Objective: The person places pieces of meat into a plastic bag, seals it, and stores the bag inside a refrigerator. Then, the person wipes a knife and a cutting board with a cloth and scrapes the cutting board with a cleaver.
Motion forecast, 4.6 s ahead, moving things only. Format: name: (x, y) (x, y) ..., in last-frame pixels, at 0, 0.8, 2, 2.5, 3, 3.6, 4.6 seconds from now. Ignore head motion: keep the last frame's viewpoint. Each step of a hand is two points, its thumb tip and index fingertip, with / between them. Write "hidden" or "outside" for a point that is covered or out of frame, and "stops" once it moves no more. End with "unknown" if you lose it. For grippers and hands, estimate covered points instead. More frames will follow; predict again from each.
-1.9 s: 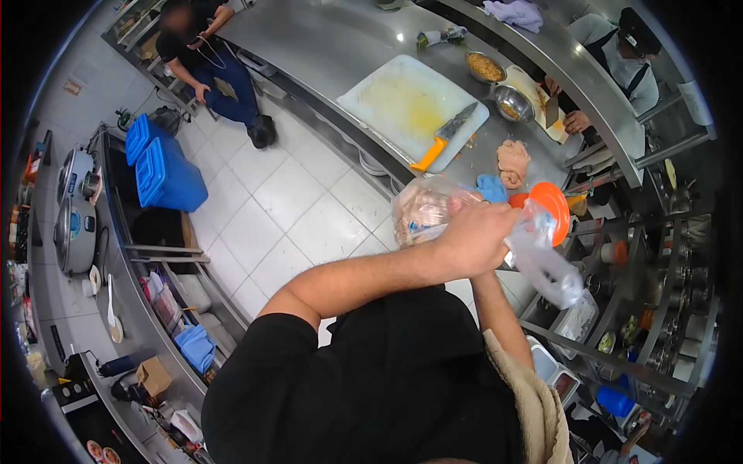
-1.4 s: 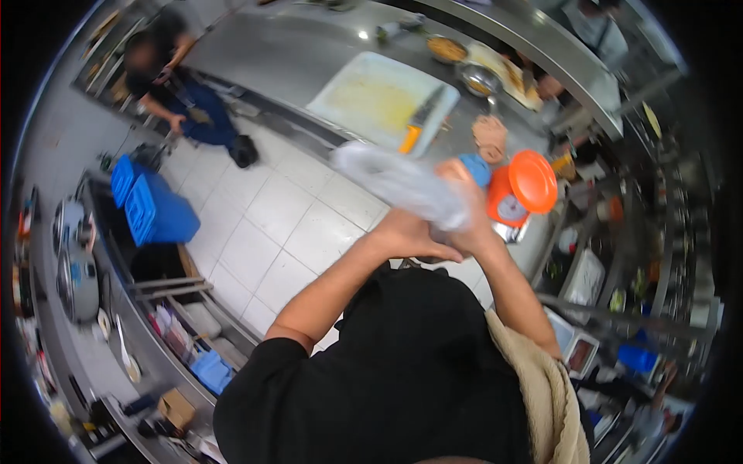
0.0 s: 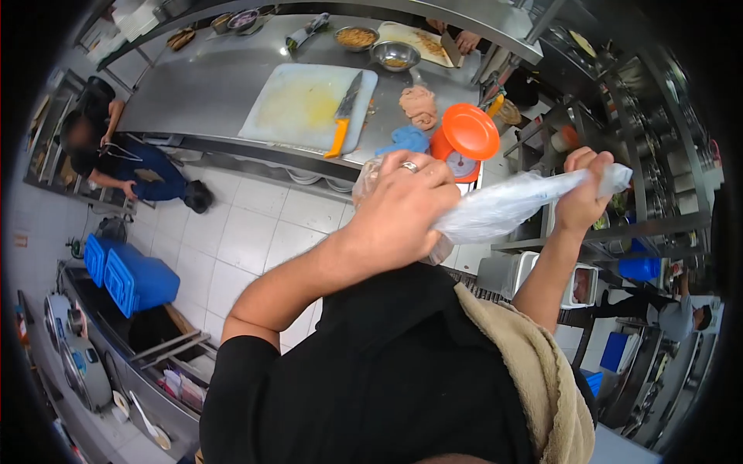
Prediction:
clear plastic bag of meat: (377, 186) (370, 156) (306, 104) (305, 80) (301, 100) (280, 122) (488, 366)
left hand: (433, 212)/(448, 199) (323, 120)/(328, 115) (290, 92)/(285, 92) (286, 94)/(287, 87) (266, 111)/(273, 98) (266, 107)/(264, 109) (486, 395)/(470, 398)
right hand: (588, 154)/(575, 169) (357, 190)/(361, 211) (302, 69)/(301, 82) (291, 85)/(290, 72) (273, 98)/(277, 90) (274, 100)/(281, 106) (477, 355)/(486, 354)

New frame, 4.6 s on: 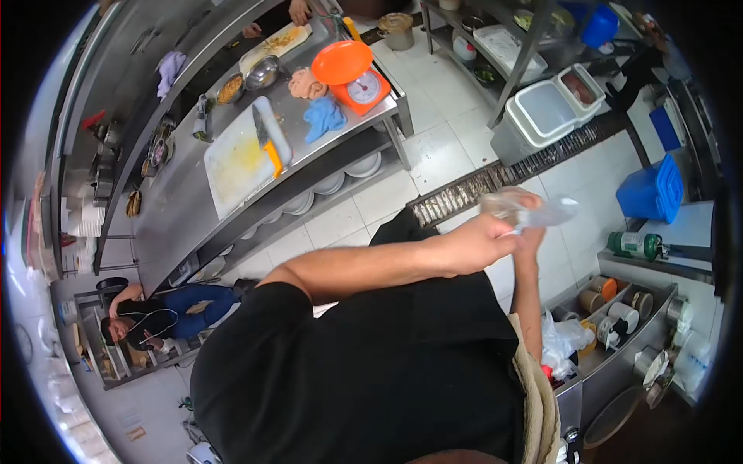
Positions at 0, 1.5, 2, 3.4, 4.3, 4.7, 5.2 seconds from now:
clear plastic bag of meat: (509, 208) (638, 245) hidden hidden hidden hidden hidden
left hand: (519, 235)/(502, 250) (691, 141)/(688, 141) unknown
right hand: (501, 210)/(509, 202) (642, 251)/(636, 254) (664, 220)/(659, 222) (701, 200)/(698, 198) unknown

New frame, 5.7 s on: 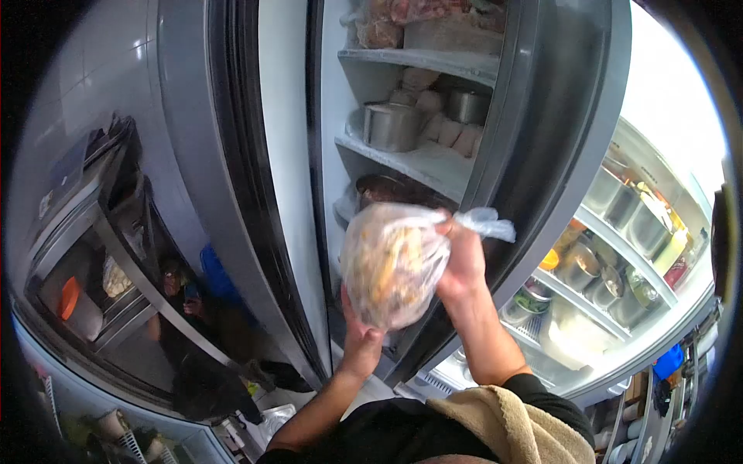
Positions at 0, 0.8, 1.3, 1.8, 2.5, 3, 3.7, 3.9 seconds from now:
clear plastic bag of meat: (392, 264) (362, 275) (397, 160) hidden hidden hidden hidden hidden
steel refrigerator door: (255, 197) (255, 197) (255, 197) (340, 245) (411, 283) (454, 295) hidden hidden
left hand: (377, 337)/(357, 288) (337, 308)/(369, 287) (352, 361)/(338, 315) unknown
right hand: (433, 227)/(429, 209) (378, 304)/(389, 257) (408, 132)/(419, 120) unknown

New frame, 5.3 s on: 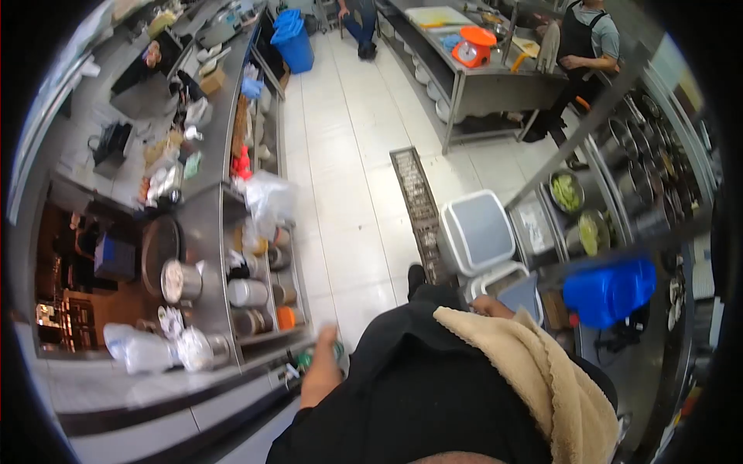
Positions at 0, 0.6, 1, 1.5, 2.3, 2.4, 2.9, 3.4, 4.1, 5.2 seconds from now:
yellow-handled knife: (434, 24) (434, 24) (434, 24) (434, 24) outside outside outside outside outside outside
blue cloth: (450, 39) (450, 39) (450, 39) (445, 26) (439, 5) outside outside outside outside outside
left hand: (336, 317)/(332, 319) (325, 227)/(328, 236) (329, 68)/(325, 71) (428, 23)/(425, 18) outside outside outside outside outside outside
right hand: (466, 307)/(468, 309) (403, 120)/(407, 121) (428, 49)/(440, 47) (450, 26)/(455, 27) (437, 3)/(441, 5) outside outside outside outside outside

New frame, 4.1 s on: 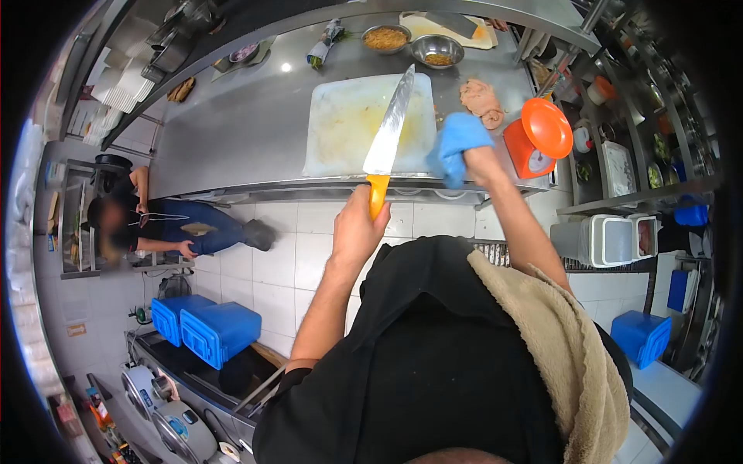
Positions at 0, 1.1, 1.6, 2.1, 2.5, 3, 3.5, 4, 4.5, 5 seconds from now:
yellow-handled knife: (388, 142) (378, 173) (387, 159) (427, 180) (456, 170) (467, 170) (466, 168) (438, 167) (439, 169) (462, 200)
blue cloth: (460, 145) (504, 139) (430, 181) (467, 146) (476, 194) (489, 182) (464, 186) (477, 209) (446, 195) (483, 212)
left hand: (387, 207)/(370, 196) (362, 227)/(373, 231) (359, 193)/(384, 202) (385, 210)/(410, 224) (413, 206)/(439, 218) (424, 202)/(449, 216) (422, 206)/(441, 220) (403, 197)/(424, 210) (456, 231)/(448, 206) (453, 203)/(452, 193)
right hand: (452, 127)/(450, 134) (493, 121)/(488, 119) (426, 169)/(426, 169) (461, 130)/(455, 126) (464, 187)/(460, 190) (488, 168)/(475, 162) (446, 179)/(443, 180) (466, 216)/(463, 215) (439, 202)/(435, 201) (478, 223)/(476, 216)

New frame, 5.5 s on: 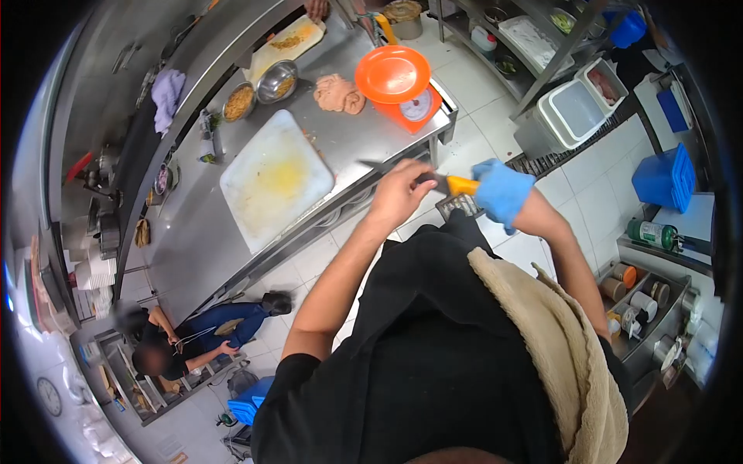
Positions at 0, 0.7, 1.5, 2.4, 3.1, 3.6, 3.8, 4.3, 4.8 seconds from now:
yellow-handled knife: (435, 181) (492, 112) (432, 79) stops
blue cloth: (502, 191) (524, 141) (434, 36) (396, 129) (353, 124) stops
white cutting board: (276, 180) (276, 180) (276, 180) (276, 180) (276, 182) (276, 178) (268, 176) (270, 204) (273, 261)
left hand: (430, 184)/(425, 169) (413, 106)/(403, 90) (408, 107)/(389, 80) (351, 188)/(334, 184) (249, 241)/(247, 243) (249, 242)/(248, 244) (245, 241)/(248, 244) (216, 249)/(235, 240) (232, 313)/(238, 296)
right hand: (491, 201)/(487, 197) (518, 134)/(519, 127) (413, 42)/(419, 40) (360, 110)/(355, 113) (316, 177)/(327, 162) (296, 164)/(322, 164) (272, 171)/(283, 172) (259, 215)/(262, 208) (324, 184)/(326, 175)

